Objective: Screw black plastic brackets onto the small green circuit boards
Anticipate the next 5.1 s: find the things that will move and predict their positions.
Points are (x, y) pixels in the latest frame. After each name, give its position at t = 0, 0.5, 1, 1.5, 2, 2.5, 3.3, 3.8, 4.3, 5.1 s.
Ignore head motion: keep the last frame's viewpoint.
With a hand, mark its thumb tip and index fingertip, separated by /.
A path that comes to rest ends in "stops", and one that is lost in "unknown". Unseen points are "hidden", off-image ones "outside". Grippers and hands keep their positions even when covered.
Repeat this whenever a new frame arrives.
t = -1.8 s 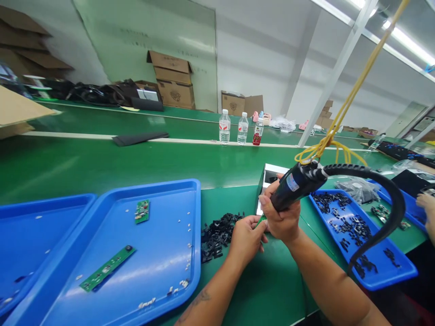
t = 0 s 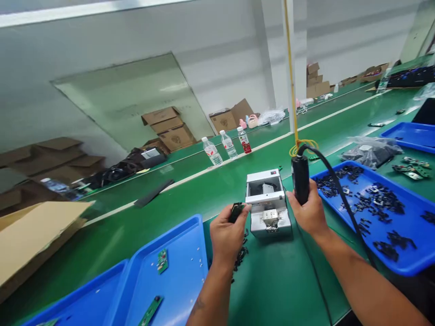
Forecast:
black electric screwdriver: (300, 178) (307, 174) (309, 170) (264, 169) stops
small green circuit board: (236, 212) (250, 184) (232, 205) (236, 196) (236, 196) (236, 196) (236, 196) (236, 196) (236, 196) hidden
long green circuit board: (150, 311) (150, 311) (150, 311) (150, 311) (150, 313) (190, 284) (246, 244) (251, 242) (252, 240) (261, 231)
left hand: (248, 206)/(246, 207) (256, 186)/(251, 187) (237, 194)/(231, 199) (170, 228)/(170, 228) outside unknown
right hand: (288, 192)/(297, 180) (292, 188)/(303, 175) (292, 189)/(311, 169) (281, 207)/(297, 185) (242, 255)/(242, 249) (245, 259)/(241, 257) (253, 237)/(246, 234) (252, 238)/(245, 237) (250, 240)/(246, 240) (283, 158)/(309, 144)

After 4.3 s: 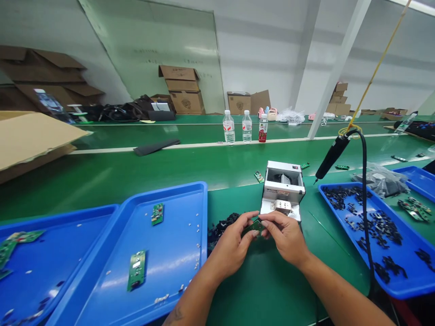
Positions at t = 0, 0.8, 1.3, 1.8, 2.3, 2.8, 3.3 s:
black electric screwdriver: (332, 158) (332, 158) (347, 159) (336, 164) (325, 168) (311, 174) (312, 179)
long green circuit board: (256, 225) (267, 221) stops
left hand: (256, 232)/(262, 217) (277, 222)/(272, 225) (275, 220)/(271, 224) unknown
right hand: (263, 223)/(257, 222) (308, 159)/(335, 156) (327, 169)/(335, 164) unknown

